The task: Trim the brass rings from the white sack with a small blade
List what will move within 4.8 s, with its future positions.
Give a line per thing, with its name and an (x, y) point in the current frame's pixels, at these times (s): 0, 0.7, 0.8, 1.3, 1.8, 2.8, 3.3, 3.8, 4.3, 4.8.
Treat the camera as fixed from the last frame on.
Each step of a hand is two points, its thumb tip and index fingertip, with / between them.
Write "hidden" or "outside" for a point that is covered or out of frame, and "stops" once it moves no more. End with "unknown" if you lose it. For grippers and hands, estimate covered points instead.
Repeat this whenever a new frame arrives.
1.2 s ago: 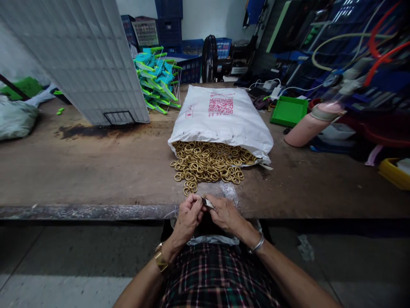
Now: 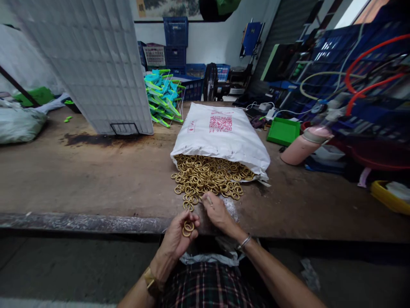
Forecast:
small blade with white handle: (209, 200) (217, 202) (214, 208) (215, 205) (207, 215) (199, 198) (207, 203) (215, 209) stops
left hand: (190, 210)/(191, 217) (204, 210)/(203, 216) (205, 212)/(205, 217) (204, 211)/(203, 218) (203, 211)/(201, 221) (186, 212)/(187, 216) (199, 209)/(196, 213) (206, 210)/(203, 216) (207, 210)/(206, 218) (203, 209)/(200, 218)
right hand: (204, 201)/(203, 203) (208, 202)/(208, 206) (207, 205)/(208, 211) (208, 205)/(209, 213) (210, 220)/(205, 222) (201, 201)/(202, 199) (211, 207)/(210, 204) (209, 209)/(208, 211) (209, 207)/(212, 215) (210, 209)/(209, 216)

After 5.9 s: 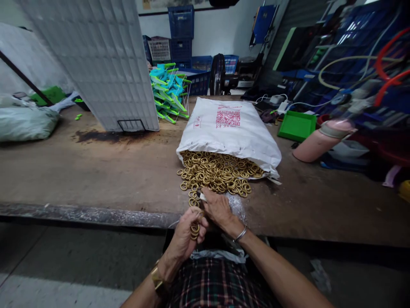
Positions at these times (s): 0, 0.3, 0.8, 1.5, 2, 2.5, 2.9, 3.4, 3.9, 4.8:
small blade with white handle: (202, 197) (215, 192) (228, 193) (223, 196) (216, 202) (214, 204) (211, 199) (218, 199) (220, 202) (219, 205)
handful of brass rings: (195, 228) (194, 224) hidden hidden hidden hidden hidden (204, 215) (205, 218) (205, 214)
brass ring: hidden hidden (216, 198) (214, 199) (212, 200) (210, 202) (207, 201) hidden hidden hidden
left hand: (199, 211)/(202, 213) (197, 209)/(199, 215) (210, 197)/(208, 196) (216, 199)/(214, 205) (213, 197)/(211, 203) (211, 198)/(209, 203) (210, 200)/(207, 206) (206, 199)/(207, 204) (210, 205)/(207, 207) (209, 201)/(207, 204)
right hand: (207, 200)/(202, 194) (211, 192)/(208, 194) (218, 193)/(218, 196) (216, 195)/(220, 203) (220, 206)/(214, 205) (219, 207)/(214, 204) (219, 204)/(215, 200) (211, 200)/(209, 209) (212, 202)/(209, 204) (212, 203)/(207, 202)

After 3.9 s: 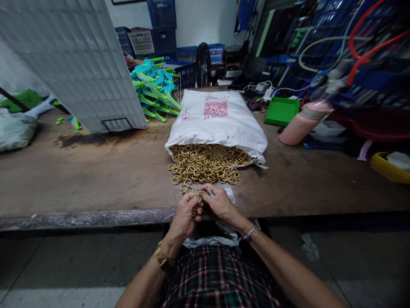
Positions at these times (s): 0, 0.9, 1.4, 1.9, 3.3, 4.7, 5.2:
left hand: (199, 195)/(197, 198) (197, 192)/(197, 195) (200, 194)/(197, 197) (199, 197)/(195, 197) (200, 200)/(199, 197) (200, 195)/(204, 192) (200, 192)/(204, 194)

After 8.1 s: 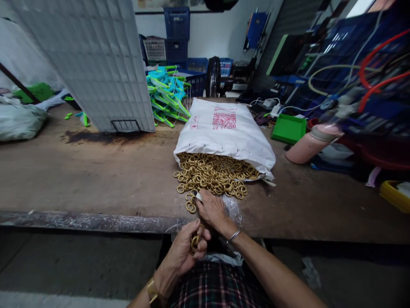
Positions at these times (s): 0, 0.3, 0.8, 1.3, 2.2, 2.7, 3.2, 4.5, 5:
small blade with white handle: (199, 196) (202, 196) (224, 207) (222, 212) (221, 210) (212, 218) (194, 200) (228, 200) (229, 206)
handful of brass rings: (195, 242) (193, 236) (199, 229) (199, 221) hidden hidden (195, 258) hidden hidden
brass ring: hidden hidden (210, 209) (209, 213) (210, 212) (209, 217) hidden hidden hidden
left hand: (198, 218)/(201, 231) (196, 217)/(200, 220) (205, 212)/(202, 215) (212, 214)/(210, 219) (211, 212)/(209, 218) (212, 217)/(208, 224) (202, 243)/(201, 247) (218, 210)/(223, 205) (214, 209)/(216, 209)
right hand: (199, 199)/(200, 198) (204, 198)/(202, 197) (215, 206)/(211, 205) (214, 211)/(213, 217) (215, 210)/(213, 217) (217, 222)/(211, 218) (192, 205)/(193, 201) (220, 207)/(221, 207) (223, 203)/(220, 206)

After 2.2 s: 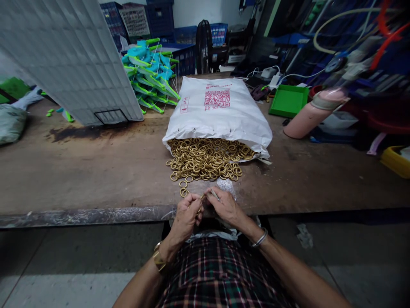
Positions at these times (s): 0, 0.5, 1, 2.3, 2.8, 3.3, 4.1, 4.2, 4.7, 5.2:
small blade with white handle: (215, 194) (207, 202) (187, 187) (220, 184) (222, 190) (217, 188) (209, 196) (209, 196) (206, 190) (208, 189)
brass ring: hidden hidden hidden (217, 197) (210, 193) (209, 195) (205, 195) (205, 196) (200, 197) (196, 197)
left hand: (203, 198)/(202, 203) (203, 203)/(201, 209) (198, 226)/(198, 229) (210, 195)/(215, 189) (207, 193)/(209, 194) (210, 193)/(209, 199) (206, 193)/(203, 198) (205, 193)/(203, 198) (202, 198)/(200, 203) (192, 191)/(195, 197)
right hand: (208, 195)/(207, 201) (212, 205)/(206, 203) (185, 192)/(187, 188) (212, 192)/(214, 191) (215, 187)/(213, 190) (211, 189)/(212, 197) (214, 202)/(208, 200) (214, 202)/(207, 199) (212, 195)/(207, 194) (198, 192)/(198, 201)

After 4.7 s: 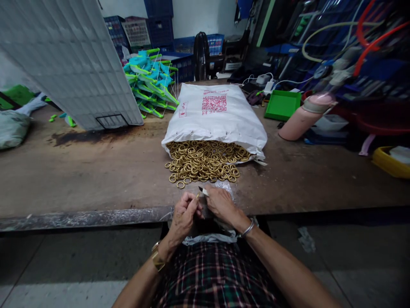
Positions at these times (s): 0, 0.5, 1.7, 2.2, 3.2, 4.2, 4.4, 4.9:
small blade with white handle: (204, 191) (206, 190) (208, 189) (208, 189) (195, 188) (200, 191) (204, 196) (208, 195)
brass ring: (198, 197) (194, 197) (197, 196) (198, 198) (190, 201) hidden hidden hidden
left hand: (200, 198)/(198, 203) (190, 191)/(193, 197) (198, 197)/(200, 198) (197, 196)/(198, 201) (187, 199)/(189, 204) (185, 195)/(187, 198) (193, 197)/(192, 201) (199, 199)/(198, 207)
right hand: (210, 196)/(206, 195) (196, 192)/(196, 201) (199, 189)/(202, 199) (199, 190)/(202, 197) (199, 193)/(195, 191) (198, 195)/(196, 194) (197, 199)/(197, 200) (200, 196)/(204, 203)

